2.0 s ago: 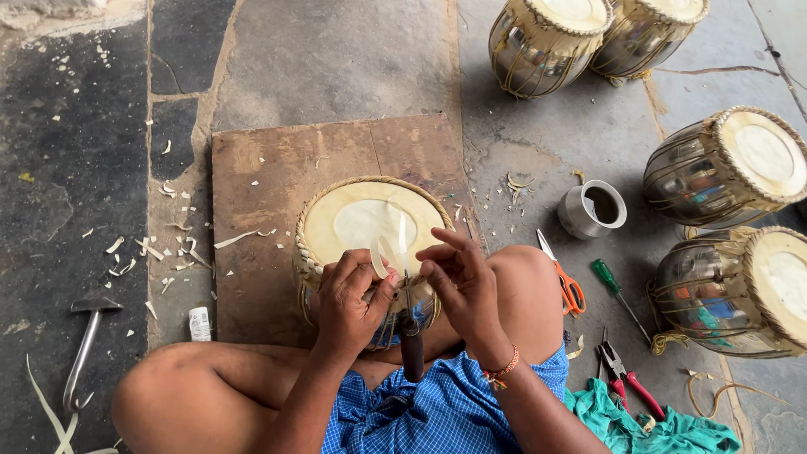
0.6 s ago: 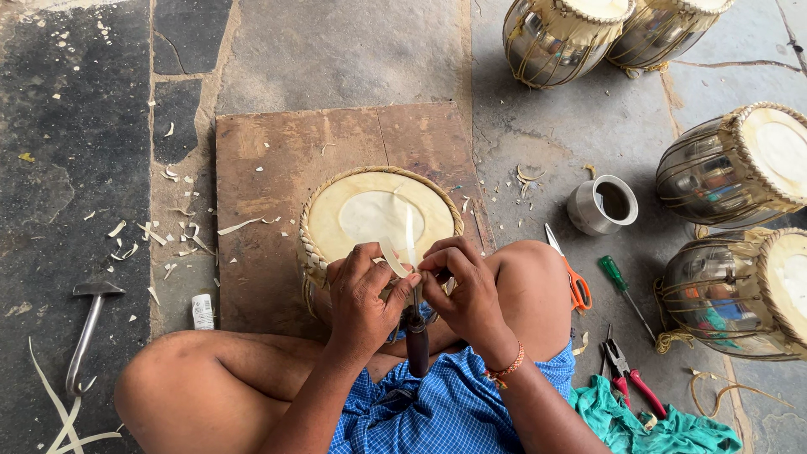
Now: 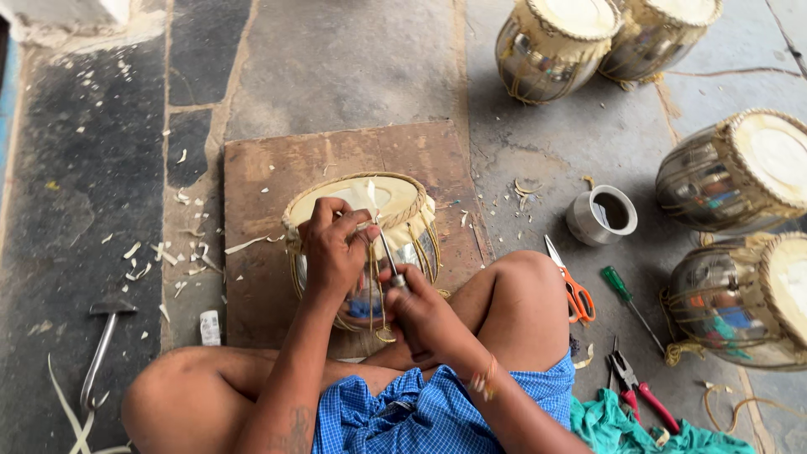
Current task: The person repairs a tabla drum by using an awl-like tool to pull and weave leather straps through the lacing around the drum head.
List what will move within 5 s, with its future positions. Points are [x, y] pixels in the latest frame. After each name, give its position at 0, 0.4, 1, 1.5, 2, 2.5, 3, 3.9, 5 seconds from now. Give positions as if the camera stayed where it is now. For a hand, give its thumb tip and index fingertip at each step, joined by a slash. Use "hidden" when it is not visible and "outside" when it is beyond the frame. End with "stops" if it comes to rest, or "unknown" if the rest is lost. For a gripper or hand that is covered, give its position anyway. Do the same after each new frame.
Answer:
tabla drum with braided rim: [363, 242] [376, 243] [366, 235] [354, 243] [352, 248] [347, 238] [348, 237] [376, 239] [365, 252]
awl with dark wooden handle: [401, 290] [487, 282] [432, 283] [480, 283] [436, 303] [418, 285] [399, 286] [416, 327] [416, 327]
pale leather strap: [372, 199] [372, 199] [372, 199] [372, 199] [372, 199] [372, 199] [372, 199] [446, 285] [377, 258]
pale leather strap: [391, 257] [411, 273] [411, 273] [411, 273] [411, 273] hidden hidden hidden hidden
left hand: [379, 228]/[372, 215] [400, 258]/[398, 253] [387, 251]/[380, 235] [380, 258]/[367, 238] [367, 235]/[358, 238] [388, 244]/[353, 239] [386, 238]/[358, 238] [394, 267]/[395, 261] [386, 283]/[380, 277]
right hand: [401, 315]/[403, 285] [467, 291]/[482, 286] [418, 291]/[433, 293] [467, 287]/[463, 261] [442, 329]/[441, 282] [423, 313]/[422, 272] [409, 311]/[403, 275] [465, 317]/[446, 320] [411, 275]/[411, 255]

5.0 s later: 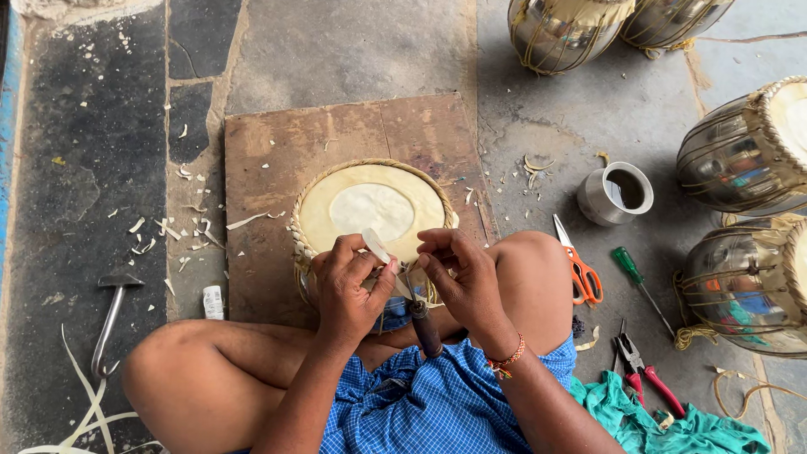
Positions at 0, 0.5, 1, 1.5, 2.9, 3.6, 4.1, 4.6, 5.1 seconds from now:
tabla drum with braided rim: [375, 232] [374, 229] [371, 228] [364, 236] [378, 224] [382, 216] [343, 202] [368, 219] [354, 212]
awl with dark wooden handle: [422, 320] [422, 320] [422, 320] [419, 302] [444, 258] [457, 264] [625, 259] [659, 184] [552, 153]
pale leather strap: [378, 247] [377, 242] [384, 244] hidden [408, 257] [423, 275] [406, 257] [404, 318] [404, 318]
pale leather strap: hidden hidden hidden hidden hidden [432, 286] [433, 270] [422, 315] [422, 315]
left hand: [396, 265]/[390, 258] [399, 267]/[388, 264] [405, 270]/[393, 268] [393, 231]/[385, 216] [408, 267]/[396, 232] [400, 253]/[401, 232] [356, 242]/[352, 229] [373, 295]/[376, 271] [344, 245]/[340, 224]
right hand: [422, 257]/[423, 237] [419, 263]/[416, 248] [425, 264]/[422, 235] [401, 296]/[395, 276] [427, 277]/[441, 273] [448, 284]/[455, 273] [618, 286]/[638, 276] [656, 188]/[673, 170] [592, 113]/[597, 97]

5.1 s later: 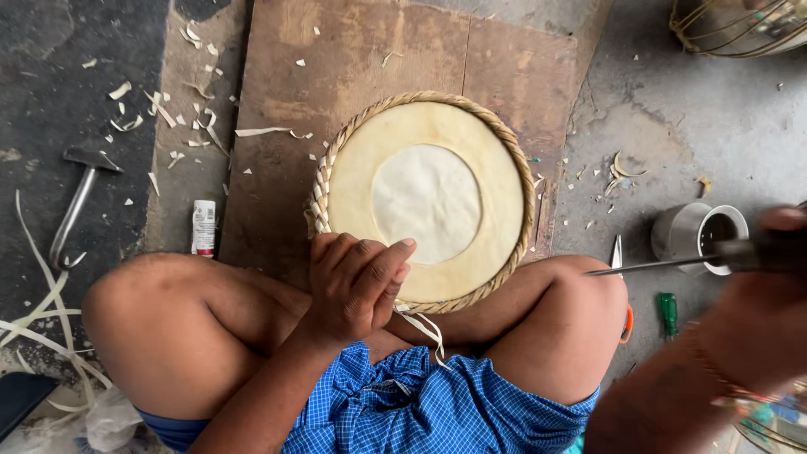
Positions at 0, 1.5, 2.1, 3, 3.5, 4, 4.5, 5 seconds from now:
tabla drum with braided rim: [424, 204] [434, 182] [425, 187] [451, 239] stops
awl with dark wooden handle: [738, 256] hidden [415, 182] [502, 300] [502, 300] [502, 300] [502, 300] [488, 274]
pale leather strap: [419, 325] [419, 325] [419, 325] [415, 331] [409, 341] [407, 355] [406, 349] [402, 328]
left hand: [407, 263]/[412, 238] [406, 250]/[422, 226] [405, 237]/[412, 213] [423, 313]/[417, 325] [419, 308]/[417, 315] [409, 315]/[423, 308] [431, 345]/[435, 333] [398, 303]/[399, 300]
right hand: outside [445, 138]/[434, 165] [464, 142]/[452, 177] [407, 360]/[400, 362] [403, 358]/[397, 365] [445, 368]/[455, 359] [450, 358]/[446, 344] [475, 190]/[495, 156]

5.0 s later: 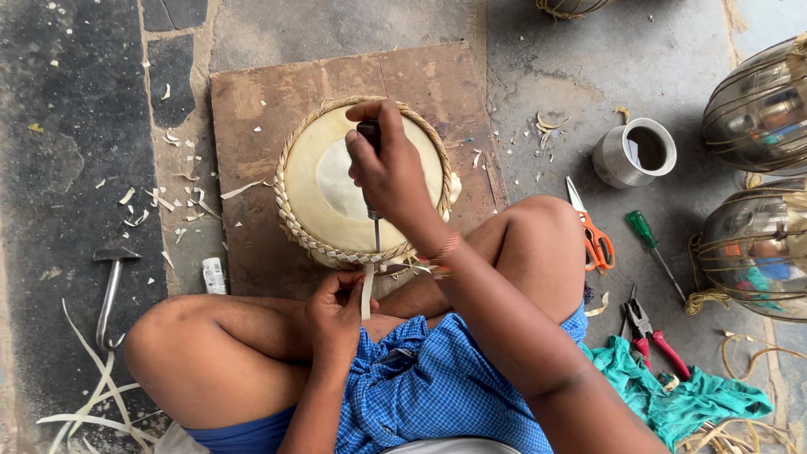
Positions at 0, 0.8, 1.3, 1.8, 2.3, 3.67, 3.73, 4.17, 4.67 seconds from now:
tabla drum with braided rim: [363, 184] [363, 184] [357, 191] [365, 180] [366, 186] [365, 184] [363, 185] [362, 191] [348, 193]
awl with dark wooden handle: [372, 183] [370, 184] [439, 54] [457, 306] hidden [383, 371] [477, 342] [685, 145] [584, 158]
pale leather strap: [367, 293] [367, 284] [373, 278] [373, 278] [407, 229] hidden hidden [429, 205] [429, 205]
left hand: [364, 280]/[366, 278] [372, 267]/[346, 269] [367, 268]/[395, 252] [392, 262]/[375, 244] [389, 269]/[383, 247] [379, 269]/[368, 254] [375, 276]/[365, 259] [376, 283]/[367, 260] [371, 250]/[363, 251]
right hand: [347, 132]/[354, 104] [355, 132]/[354, 120] outside/[441, 25] [428, 320]/[418, 306] [430, 206]/[418, 201] [418, 382]/[402, 349] [508, 355]/[480, 329] [669, 143]/[693, 124] [582, 104]/[612, 73]

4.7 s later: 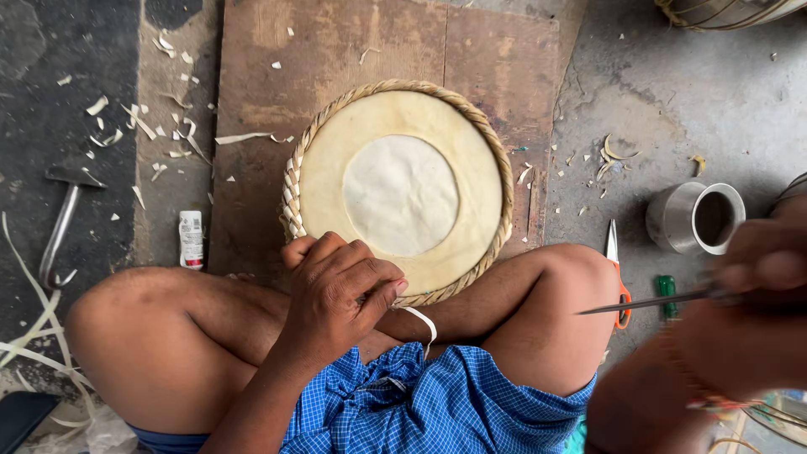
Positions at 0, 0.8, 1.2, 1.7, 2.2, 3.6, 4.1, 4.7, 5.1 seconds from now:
tabla drum with braided rim: [398, 194] [408, 193] [408, 185] [407, 194] [424, 194] stops
awl with dark wooden handle: [719, 295] [428, 204] [387, 200] [419, 258] [432, 217] [412, 208] [424, 228] [434, 234] [435, 237]
pale leather strap: [426, 322] [426, 322] [426, 322] [426, 322] [408, 330] [396, 325] [400, 325] [406, 330] [409, 335]
left hand: [407, 283]/[397, 280] [394, 250]/[396, 239] [379, 245]/[390, 230] [387, 256]/[391, 241] [414, 323]/[408, 333] [393, 312]/[397, 306] [388, 306]/[390, 305] [390, 306]/[391, 304] [405, 308]/[403, 304]
right hand: [757, 234]/outside [444, 139]/[429, 140] [364, 128]/[356, 154] [396, 149]/[386, 166] [410, 356]/[398, 367] [399, 213]/[421, 171] [408, 205]/[414, 184] [414, 200]/[419, 179] [414, 198]/[416, 178]

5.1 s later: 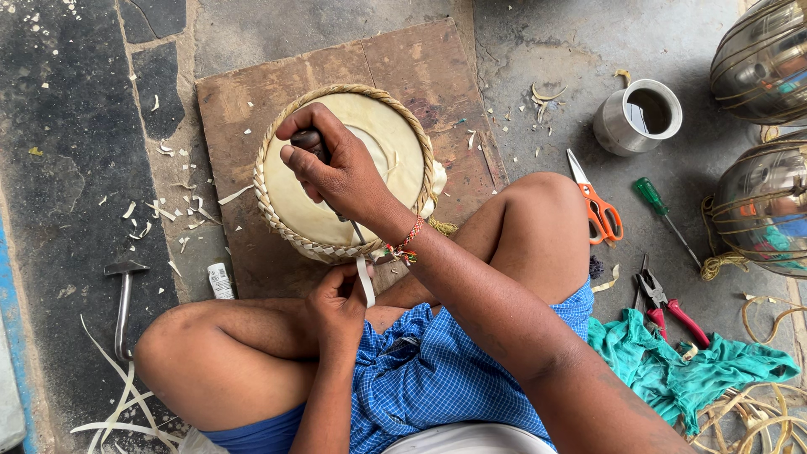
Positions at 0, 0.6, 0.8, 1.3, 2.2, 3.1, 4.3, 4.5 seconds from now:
tabla drum with braided rim: [345, 174] [349, 172] [349, 165] [363, 168] [363, 175] [349, 181] [338, 164] [343, 167]
awl with dark wooden handle: [325, 179] [336, 180] [329, 163] [456, 288] [428, 291] [439, 309] [427, 195] [416, 185]
pale leather strap: [366, 281] [371, 275] [371, 275] [371, 275] [422, 217] [392, 203] stops
left hand: [368, 270]/[367, 268] [360, 267]/[367, 247] [379, 259]/[386, 247] [384, 248]/[365, 234] [374, 267]/[364, 242] [382, 259]/[370, 243] [381, 242]/[367, 215] [386, 243]/[364, 225]
right hand: [286, 151]/[285, 138] [317, 161]/[318, 131] [329, 80]/[318, 67] [437, 310]/[416, 291] [406, 245]/[394, 211] [445, 318]/[437, 290] [392, 182]/[422, 134] [397, 184]/[404, 144]

